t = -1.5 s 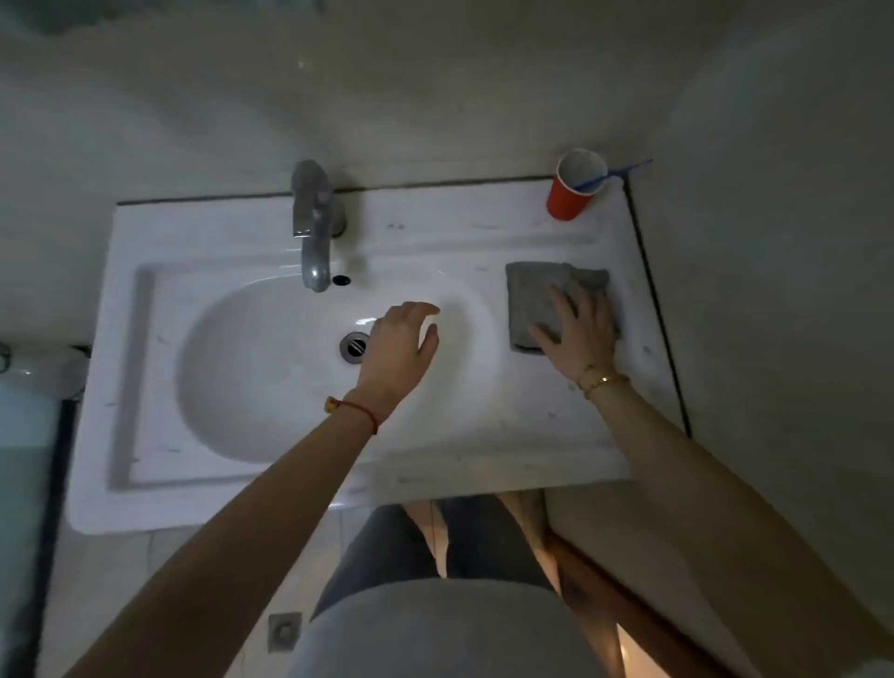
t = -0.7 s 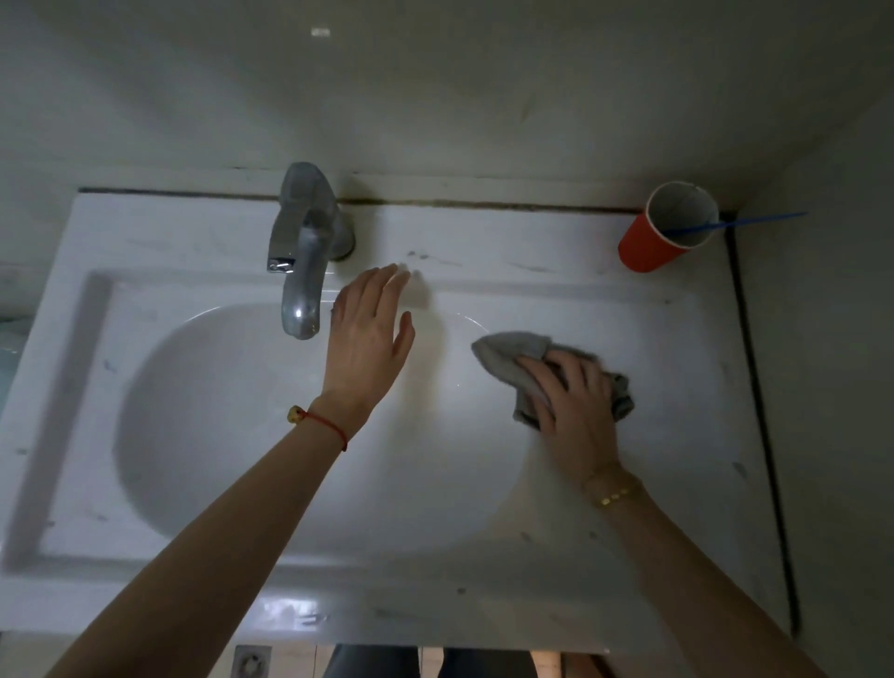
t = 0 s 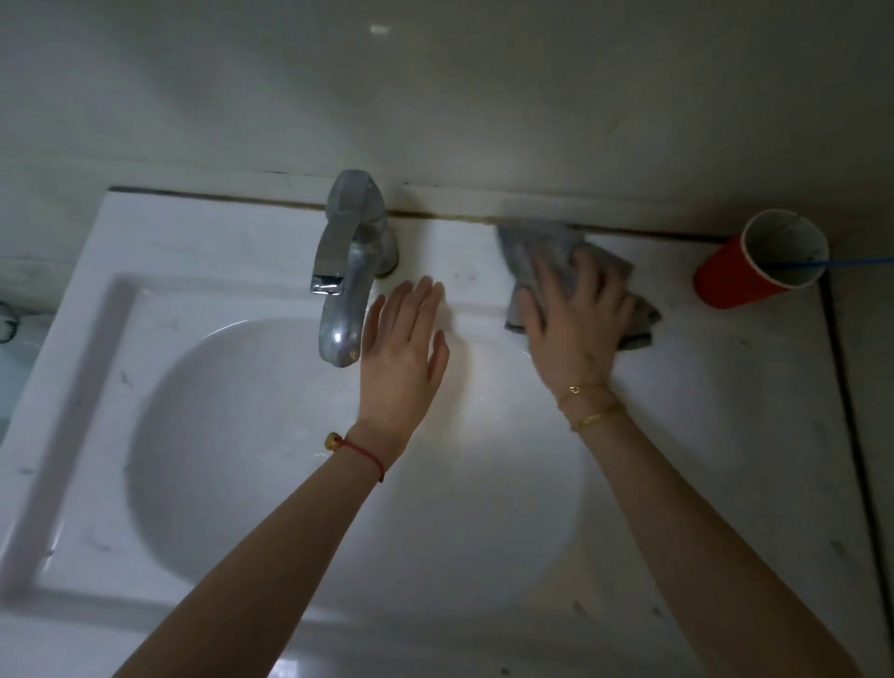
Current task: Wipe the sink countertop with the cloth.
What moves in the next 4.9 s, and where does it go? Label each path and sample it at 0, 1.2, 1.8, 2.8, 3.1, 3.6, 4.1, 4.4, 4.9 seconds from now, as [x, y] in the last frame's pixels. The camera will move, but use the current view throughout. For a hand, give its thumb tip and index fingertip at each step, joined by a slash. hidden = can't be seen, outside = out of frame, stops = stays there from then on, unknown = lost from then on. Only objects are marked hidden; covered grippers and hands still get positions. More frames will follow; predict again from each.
gray cleaning cloth: [574, 284] [640, 298] [596, 343] [678, 454] [671, 434] [647, 463] [650, 461] [713, 396] [661, 420]
left hand: [433, 330]/[429, 286] [499, 322]/[497, 277] [499, 327]/[497, 280] [592, 350]/[608, 299] stops
right hand: [530, 288]/[546, 248] [603, 292]/[623, 256] [578, 370]/[583, 320] [654, 469]/[668, 422] [639, 447]/[655, 405] [623, 479]/[629, 432] [624, 481]/[632, 432] [669, 390]/[700, 365] [627, 425]/[646, 385]

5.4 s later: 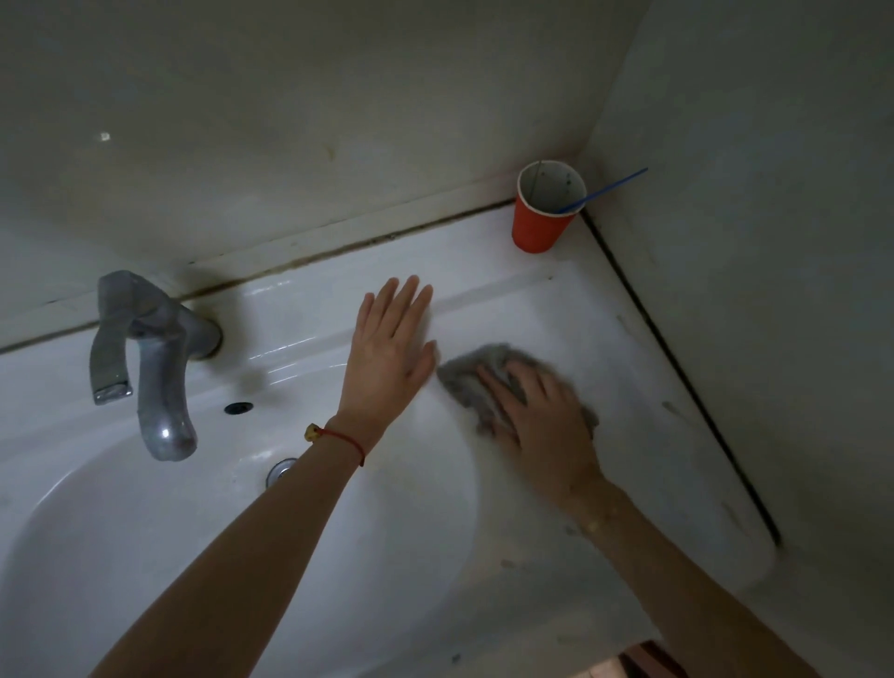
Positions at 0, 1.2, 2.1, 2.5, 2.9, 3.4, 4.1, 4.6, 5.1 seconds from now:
gray cleaning cloth: [514, 393] [568, 378] [687, 449] [694, 457] [709, 481] [726, 538] [675, 524] [643, 523] [590, 562]
left hand: [431, 337]/[421, 287] [430, 340]/[423, 289] [528, 432]/[527, 383] [528, 433]/[528, 384] [527, 434]/[527, 385] [531, 436]/[528, 386] [528, 436]/[528, 386] [521, 440]/[524, 389] [522, 442]/[524, 389]
right hand: [492, 410]/[494, 367] [536, 384]/[545, 348] [644, 462]/[681, 401] [649, 474]/[687, 414] [667, 503]/[708, 443] [696, 555]/[727, 504] [657, 524]/[663, 492] [624, 516]/[636, 488] [574, 566]/[582, 548]

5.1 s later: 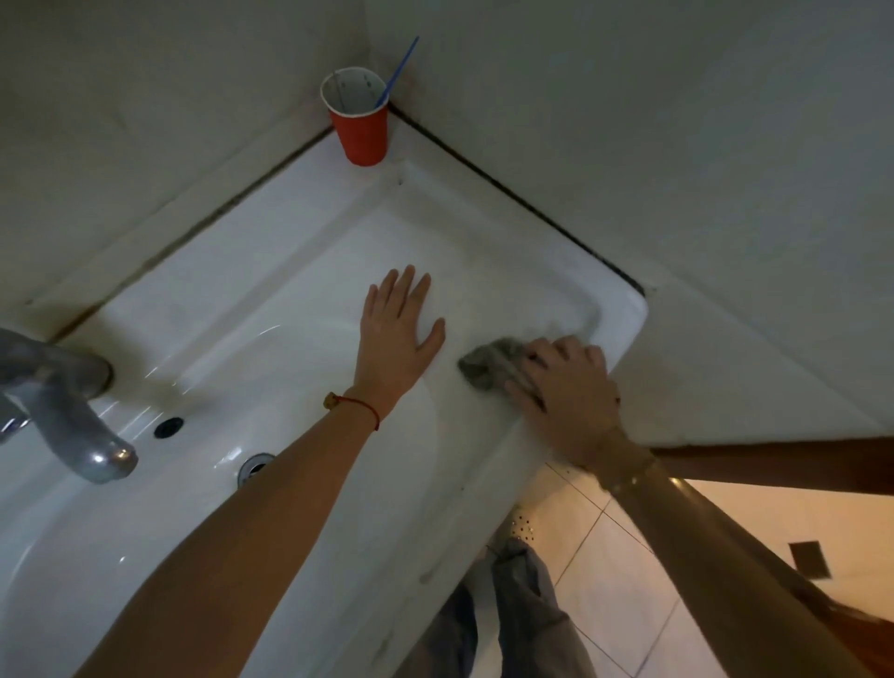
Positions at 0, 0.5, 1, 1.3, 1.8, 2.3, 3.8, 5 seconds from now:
gray cleaning cloth: [525, 370] [512, 407] [590, 371] [596, 346] [572, 385] [567, 389] [488, 477] [459, 521]
left hand: [438, 318]/[421, 278] [437, 318]/[421, 278] [462, 336]/[458, 293] [484, 356]/[482, 315] [485, 357]/[482, 314] [484, 356]/[481, 315] [445, 400]/[450, 356] [447, 402]/[453, 356]
right hand: [513, 376]/[518, 368] [503, 413]/[504, 399] [558, 384]/[616, 361] [590, 350]/[640, 343] [545, 385]/[620, 376] [535, 393]/[615, 370] [450, 487]/[528, 453] [420, 523]/[507, 490]

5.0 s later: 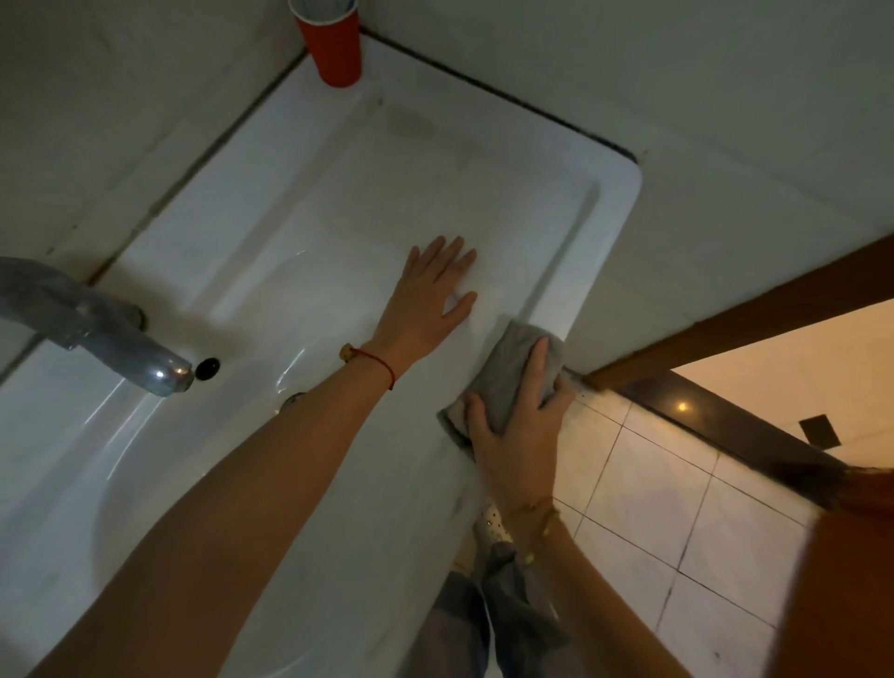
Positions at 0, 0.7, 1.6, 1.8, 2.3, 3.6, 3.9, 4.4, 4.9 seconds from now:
gray cleaning cloth: [506, 383] [557, 281] [468, 448] [490, 404] [437, 506] [455, 486] [499, 393] [487, 416] [448, 490]
left hand: [471, 291]/[467, 254] [469, 298]/[464, 262] [395, 523]/[400, 483] [394, 525]/[400, 484] [396, 541]/[399, 497] [395, 539]/[397, 497] [395, 534]/[397, 493] [393, 530]/[395, 493] [371, 562]/[381, 518]
right hand: [470, 393]/[545, 345] [527, 288]/[613, 262] [423, 462]/[514, 412] [451, 412]/[542, 364] [402, 517]/[493, 462] [415, 496]/[511, 456] [463, 400]/[555, 363] [448, 425]/[542, 377] [410, 500]/[508, 456]

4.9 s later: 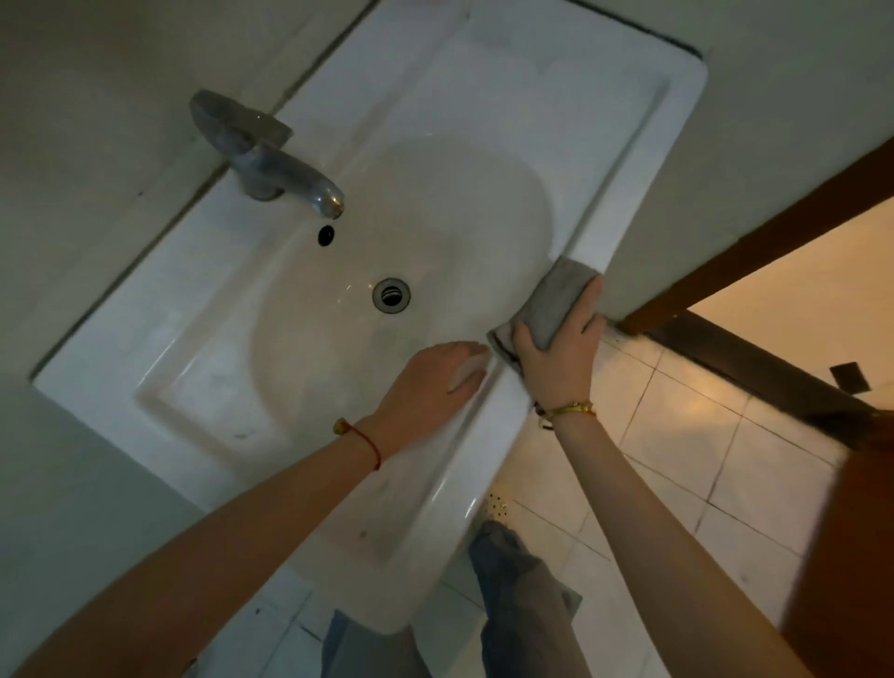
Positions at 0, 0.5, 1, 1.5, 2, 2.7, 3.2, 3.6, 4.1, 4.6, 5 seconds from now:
gray cleaning cloth: [548, 313] [421, 528] [409, 542] [432, 495] [378, 494] [347, 570] [329, 576] [246, 504] [288, 517] [404, 502] [462, 436]
left hand: [482, 370]/[484, 347] [322, 486]/[342, 450] [319, 488]/[339, 452] [317, 486]/[338, 450] [262, 454]/[285, 423] [224, 441]/[255, 411] [163, 402]/[199, 375] [163, 399]/[200, 373] [164, 421]/[170, 376] [235, 489]/[188, 459] [234, 487]/[189, 457]
right hand: [515, 321]/[600, 281] [386, 533]/[482, 499] [384, 538]/[476, 516] [416, 495]/[474, 457] [329, 498]/[356, 453] [291, 564]/[330, 514] [289, 548]/[331, 530] [194, 492]/[239, 464] [243, 514]/[272, 473] [377, 501]/[376, 467] [430, 427]/[433, 404]

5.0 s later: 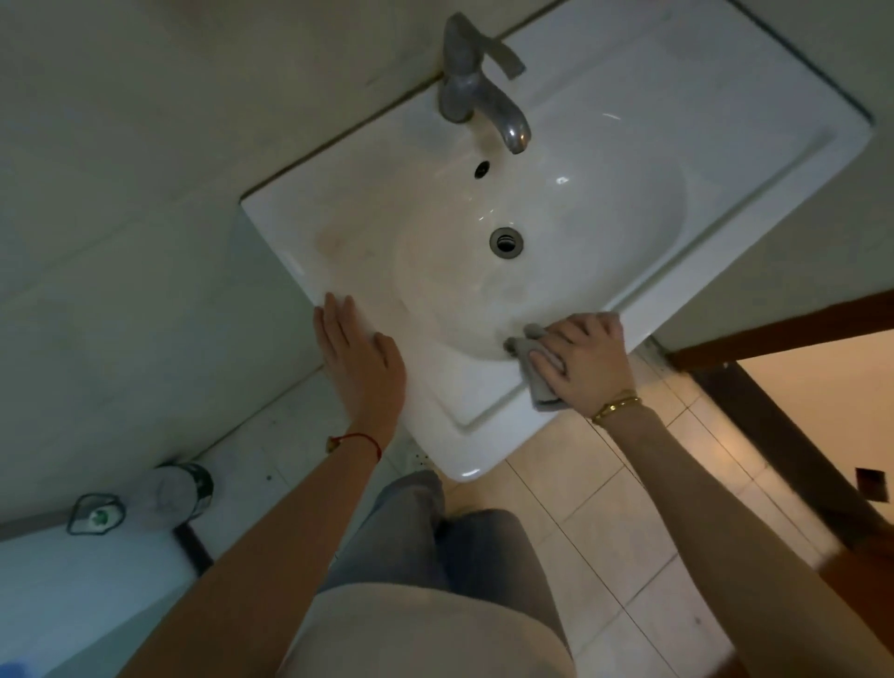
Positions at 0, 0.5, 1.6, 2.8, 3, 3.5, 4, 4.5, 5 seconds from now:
gray cleaning cloth: [559, 363] [569, 345] [415, 185] [328, 205] [413, 137] [382, 248] [429, 323] [324, 193] [375, 169]
left hand: [372, 337]/[345, 302] [379, 328]/[345, 302] [357, 283]/[312, 268] [352, 285]/[308, 271] stops
right hand: [539, 345]/[538, 333] [553, 335]/[541, 326] [402, 187]/[385, 168] [311, 234]/[280, 211] [387, 157]/[374, 131] [362, 265]/[339, 247] [413, 335]/[391, 316] [295, 203]/[274, 174] [341, 187]/[332, 167]

